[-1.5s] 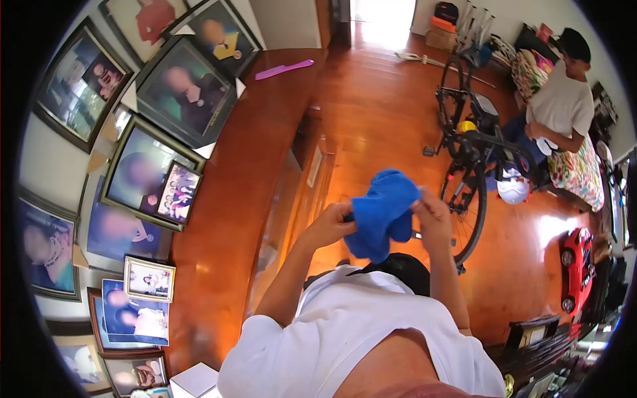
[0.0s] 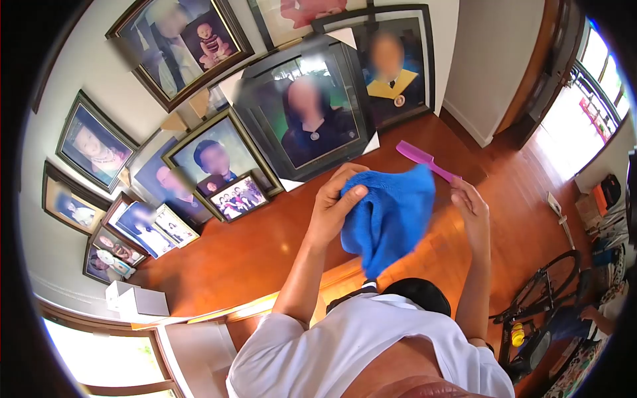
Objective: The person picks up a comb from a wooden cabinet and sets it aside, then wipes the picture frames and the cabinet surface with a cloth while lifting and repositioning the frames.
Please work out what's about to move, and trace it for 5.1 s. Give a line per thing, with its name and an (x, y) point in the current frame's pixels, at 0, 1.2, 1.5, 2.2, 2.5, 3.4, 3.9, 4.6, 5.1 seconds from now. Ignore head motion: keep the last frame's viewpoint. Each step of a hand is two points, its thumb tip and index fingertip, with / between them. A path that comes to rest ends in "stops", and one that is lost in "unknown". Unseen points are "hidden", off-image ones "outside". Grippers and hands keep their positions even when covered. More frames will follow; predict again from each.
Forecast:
blue cloth: (388, 216) (359, 220) (363, 216) stops
purple comb: (428, 162) (418, 171) (342, 316) hidden hidden hidden hidden hidden hidden
left hand: (368, 188)/(375, 183) (407, 241)/(375, 220) (391, 313)/(383, 296) outside outside unknown
right hand: (454, 197)/(455, 182) (438, 193)/(429, 184) (384, 292)/(368, 284) outside outside outside outside outside outside

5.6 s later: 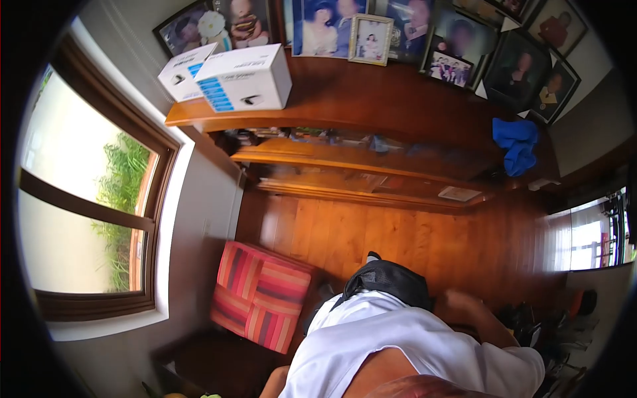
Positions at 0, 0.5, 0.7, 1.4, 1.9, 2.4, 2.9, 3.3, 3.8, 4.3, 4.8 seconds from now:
blue cloth: (516, 144) (516, 144) (516, 144) (512, 140) (539, 137) (539, 150) (536, 149) stops
left hand: (280, 361)/(278, 359) (386, 271)/(383, 262) (403, 248)/(399, 245) (425, 134)/(421, 138) (526, 133)/(524, 132) (536, 142)/(536, 136) (571, 110)/(576, 89) unknown
right hand: (446, 300)/(445, 298) (462, 242)/(455, 229) (463, 235)/(458, 219) (518, 130)/(525, 129) (554, 133)/(556, 131) (546, 148)/(549, 138) (532, 152)/(538, 132) (539, 159)/(539, 141) stops

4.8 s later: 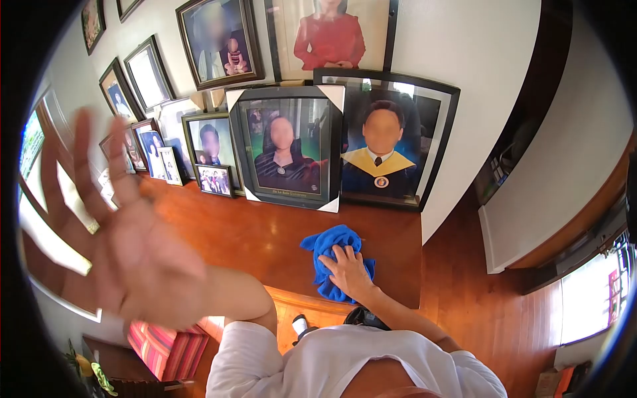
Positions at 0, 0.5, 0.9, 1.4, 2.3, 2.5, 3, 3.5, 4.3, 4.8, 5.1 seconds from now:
blue cloth: (337, 259) (371, 228) (414, 197) (362, 243) (347, 251) stops
left hand: (97, 228)/(47, 179) (286, 185)/(278, 168) (295, 172)/(291, 154) (274, 161)/(262, 141) (291, 96)/(288, 84) (289, 89)/(287, 77) (353, 77)/(348, 67) (327, 42)/(363, 49) (241, 91)/(238, 86) (243, 135)/(228, 126) (244, 138)/(231, 129)
right hand: (332, 275)/(321, 257) (382, 232)/(375, 205) (416, 190)/(429, 169) (355, 232)/(365, 215) (350, 237)/(355, 218) (352, 238)/(357, 220) (363, 243)/(368, 225) (370, 245)/(375, 227) (355, 241)/(359, 221) (337, 185)/(348, 167) (332, 182)/(344, 165)

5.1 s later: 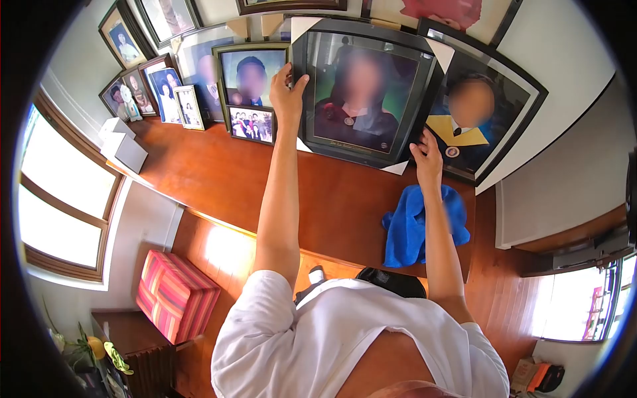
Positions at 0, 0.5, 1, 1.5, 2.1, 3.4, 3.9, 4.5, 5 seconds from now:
blue cloth: (420, 226) (420, 226) (420, 226) (420, 226) (459, 180) (298, 77) (297, 112) (343, 127) (363, 154)
black portrait frame with white corners: (362, 96) (366, 93) (363, 94) (357, 97) (352, 100) (345, 106) (340, 100) stops
left hand: (307, 77)/(289, 65) (305, 78)/(290, 62) (309, 73)/(296, 64) (304, 71)/(297, 68) (296, 81)/(290, 75) (273, 88)/(282, 83) (270, 80)/(285, 76) (275, 79)/(286, 74) (276, 74)/(286, 70)
right hand: (410, 145)/(424, 128) (409, 144)/(423, 127) (409, 146)/(423, 131) (404, 202)/(423, 174) (481, 184)/(484, 136) (318, 81)/(300, 40) (310, 116)/(296, 90) (358, 127)/(348, 102) (373, 150)/(364, 132)

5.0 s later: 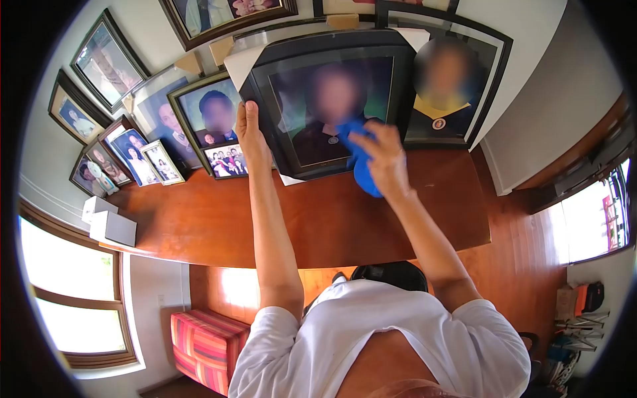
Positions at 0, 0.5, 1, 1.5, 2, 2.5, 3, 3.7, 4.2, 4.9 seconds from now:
blue cloth: (362, 156) (373, 168) (389, 165) (350, 174) (388, 176) (370, 167) (334, 153) (330, 166) (352, 133) (331, 103)
left hand: (246, 101)/(254, 94) (251, 98)/(257, 96) (272, 94)/(263, 91) (274, 93)/(266, 91) (273, 92)/(265, 90) (273, 93)/(266, 91) (252, 92)/(263, 101) (252, 93)/(264, 96) (273, 91)/(265, 90) (272, 91)/(265, 89)
right hand: (368, 149)/(355, 134) (380, 161)/(366, 143) (392, 161)/(383, 143) (311, 182)/(310, 178) (362, 171)/(356, 162) (361, 155)/(345, 145) (315, 156)/(297, 144) (314, 166)/(298, 157) (352, 119)/(335, 104) (324, 82)/(305, 64)

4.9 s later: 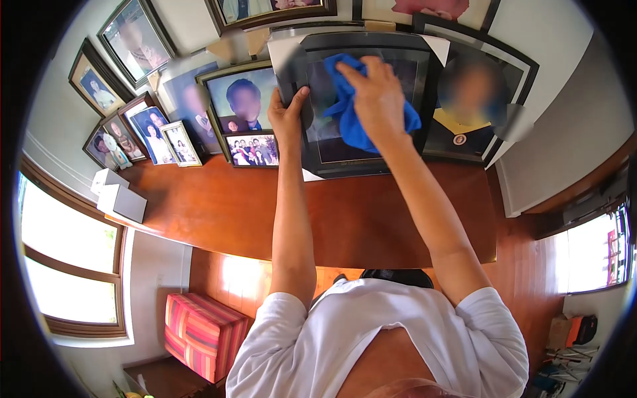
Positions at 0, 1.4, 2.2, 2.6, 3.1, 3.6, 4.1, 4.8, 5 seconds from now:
blue cloth: (363, 107) (402, 188) (388, 184) (386, 185) (443, 187) (484, 226) (493, 234) (520, 217) (525, 223)
black portrait frame with white corners: (356, 104) (341, 105) (317, 98) (312, 98) (314, 101) (328, 102) stops
left hand: (306, 87)/(298, 84) (295, 87)/(287, 81) (266, 88)/(262, 83) (264, 87)/(259, 84) (248, 101)/(234, 99) (461, 219)/(460, 174) (488, 204)/(493, 190) (513, 212)/(502, 183) (521, 218)/(520, 201)
right hand: (358, 85)/(342, 66) (405, 176)/(417, 149) (385, 172)/(398, 141) (382, 173)/(395, 141) (451, 174)/(454, 157) (496, 204)/(477, 198) (533, 205)/(519, 201) (537, 205)/(527, 201) (550, 192)/(540, 187)

